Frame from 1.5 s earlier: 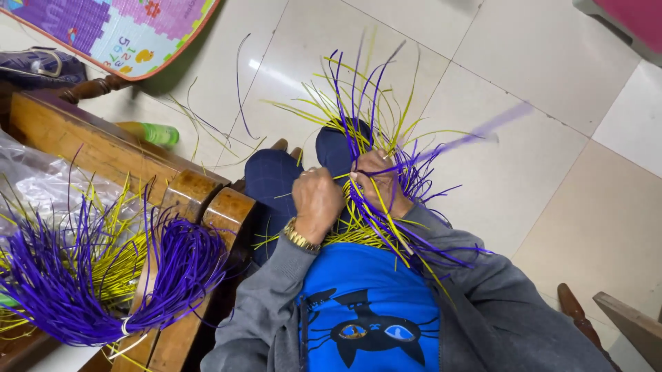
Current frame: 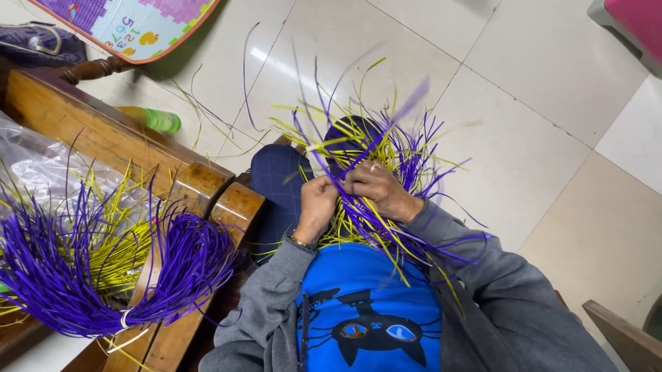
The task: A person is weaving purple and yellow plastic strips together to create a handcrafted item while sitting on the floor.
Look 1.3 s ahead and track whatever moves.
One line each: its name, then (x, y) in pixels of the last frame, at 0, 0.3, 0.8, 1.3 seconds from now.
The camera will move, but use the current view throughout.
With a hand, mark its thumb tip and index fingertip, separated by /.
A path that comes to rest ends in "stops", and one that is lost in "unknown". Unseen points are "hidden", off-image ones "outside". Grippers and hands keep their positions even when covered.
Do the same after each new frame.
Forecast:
right hand: (346, 197)/(345, 192) (336, 182)/(338, 175) (341, 182)/(342, 178) (349, 187)/(344, 189)

